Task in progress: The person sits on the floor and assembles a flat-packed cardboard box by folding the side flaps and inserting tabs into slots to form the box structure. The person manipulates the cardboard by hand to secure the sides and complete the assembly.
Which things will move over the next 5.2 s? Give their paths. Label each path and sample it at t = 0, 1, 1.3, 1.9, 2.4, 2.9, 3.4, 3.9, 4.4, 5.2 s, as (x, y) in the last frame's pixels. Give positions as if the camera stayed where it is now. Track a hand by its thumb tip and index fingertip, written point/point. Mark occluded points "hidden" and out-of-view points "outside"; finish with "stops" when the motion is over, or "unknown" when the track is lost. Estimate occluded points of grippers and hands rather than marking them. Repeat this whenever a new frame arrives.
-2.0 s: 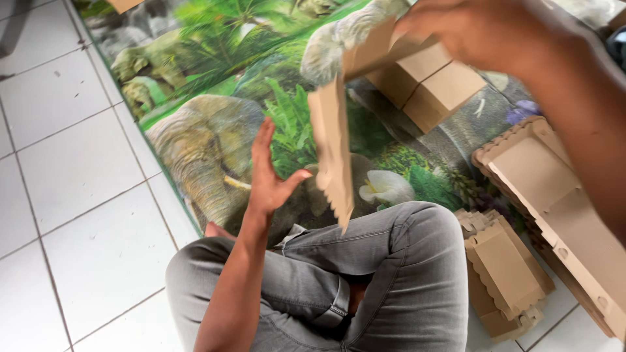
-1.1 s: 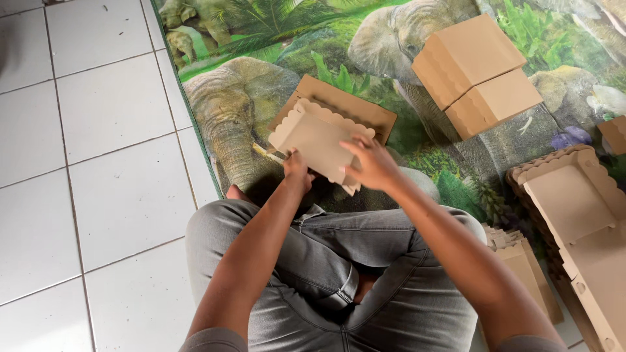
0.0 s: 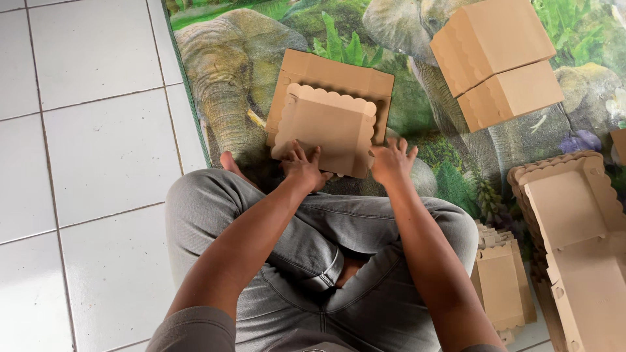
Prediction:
left hand: (331, 175)/(316, 149) (305, 166)/(297, 135) (297, 161)/(293, 130) (290, 160)/(277, 126) (278, 147)/(271, 120) (278, 148)/(273, 122) (277, 148)/(273, 122) (276, 146)/(271, 123) (287, 153)/(273, 125) (289, 161)/(274, 125)
right hand: (380, 165)/(371, 149) (361, 173)/(354, 156) (374, 190)/(352, 175) (375, 185)/(349, 173) (363, 181)/(339, 171) (348, 183)/(322, 170) (332, 181)/(303, 169) (311, 178)/(287, 167) (309, 177)/(291, 173) (374, 179)/(350, 174)

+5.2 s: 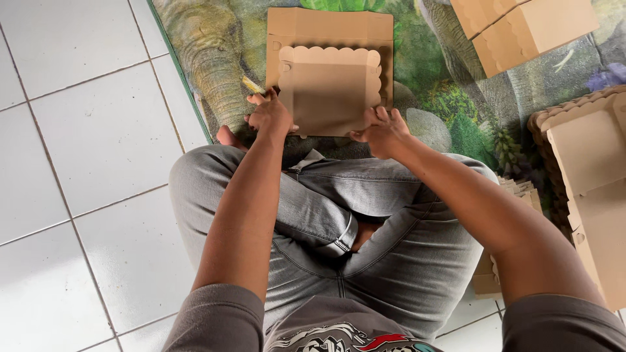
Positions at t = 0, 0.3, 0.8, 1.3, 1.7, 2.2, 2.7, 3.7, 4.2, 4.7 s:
left hand: (289, 129)/(269, 90) (288, 130)/(269, 90) (288, 132)/(269, 90) (284, 130)/(269, 91) (283, 121)/(271, 90) (278, 120)/(269, 90) (281, 125)/(271, 90) (328, 135)/(329, 106) (329, 145)/(326, 116) (340, 143)/(335, 109)
right hand: (381, 140)/(355, 137) (396, 143)/(370, 140) (393, 141)/(358, 138) (362, 140)/(334, 138) (335, 141)/(306, 137) (322, 142)/(293, 137) (375, 142)/(346, 140) (358, 104)/(355, 80) (377, 88)/(368, 69) (371, 89)/(367, 69)

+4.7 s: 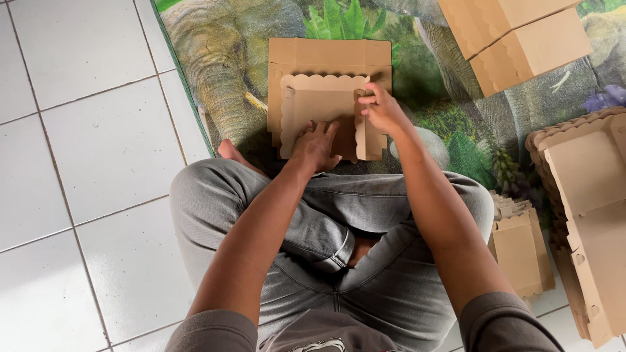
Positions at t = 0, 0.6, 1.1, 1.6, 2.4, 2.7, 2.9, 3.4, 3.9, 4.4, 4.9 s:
left hand: (339, 158)/(336, 125) (352, 150)/(353, 142) (353, 152)/(352, 139) (353, 152)/(352, 130) stops
right hand: (371, 106)/(367, 87) (376, 131)/(362, 114) (358, 170)/(365, 162) (359, 169)/(363, 162) (368, 149)/(364, 135) (372, 140)/(364, 124) (377, 135)/(363, 115) (376, 121)/(363, 100) (381, 114)/(362, 92) (388, 126)/(365, 101) (388, 143)/(362, 122)

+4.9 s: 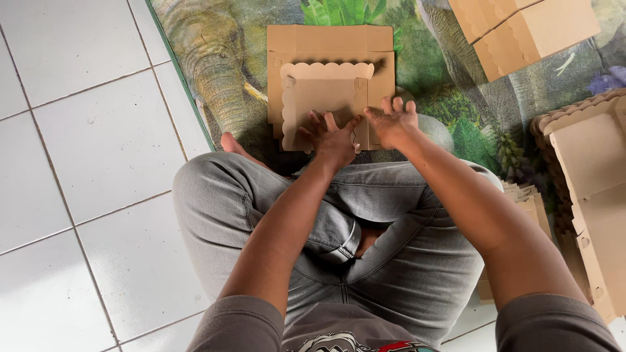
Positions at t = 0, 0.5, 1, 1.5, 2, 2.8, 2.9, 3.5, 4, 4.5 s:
left hand: (357, 143)/(358, 119) (357, 148)/(357, 122) (359, 149)/(357, 125) (349, 141)/(349, 128) (276, 124)/(271, 122) (300, 155)/(303, 135) (296, 161)/(304, 135) (300, 167)/(298, 149) (304, 170)/(298, 144) (303, 149)/(298, 132)
right hand: (393, 132)/(366, 111) (388, 147)/(367, 136) (383, 157)/(379, 164) (368, 150)/(360, 151) (351, 149)/(350, 146) (335, 163)/(314, 151) (331, 163)/(317, 155) (330, 162)/(323, 153) (331, 166)/(325, 157) (336, 170)/(330, 157)

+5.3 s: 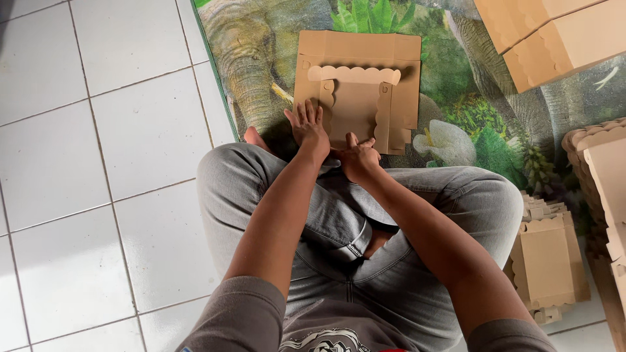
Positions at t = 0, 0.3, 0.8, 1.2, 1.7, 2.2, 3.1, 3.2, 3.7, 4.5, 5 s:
left hand: (330, 147)/(319, 108) (312, 132)/(320, 99) (307, 116)/(320, 88) (310, 104)/(316, 88) (316, 119)/(320, 99) (320, 144)/(317, 124) (318, 163)/(320, 164) (323, 159)/(327, 159) (349, 134)/(355, 125) (336, 152)/(331, 119) (336, 135)/(330, 126)
right hand: (350, 158)/(337, 151) (346, 157)/(336, 153) (336, 155)/(340, 156) (340, 156)/(346, 158) (343, 155)/(343, 154) (348, 156)/(346, 159) (353, 162)/(353, 156) (352, 163)/(347, 159) (364, 122)/(355, 111) (375, 140)/(364, 115) (363, 143)/(361, 99)

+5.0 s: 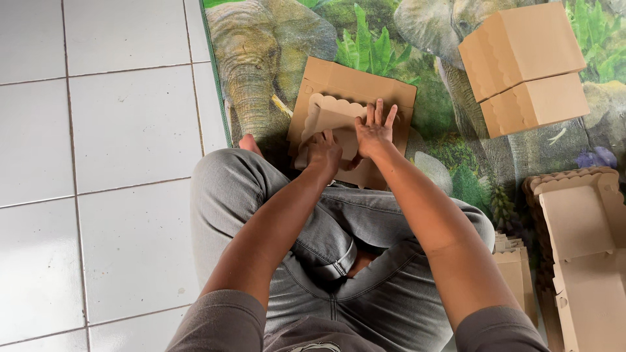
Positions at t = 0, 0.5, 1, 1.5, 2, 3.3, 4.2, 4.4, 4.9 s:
left hand: (330, 152)/(327, 143) (323, 156)/(338, 123) stops
right hand: (358, 163)/(361, 122) (351, 166)/(356, 128) (352, 161)/(379, 123) (349, 154)/(380, 123) (342, 160)/(372, 120) (344, 147)/(381, 123) (348, 135)/(383, 121) (344, 140)/(375, 120) (340, 141)/(344, 113)

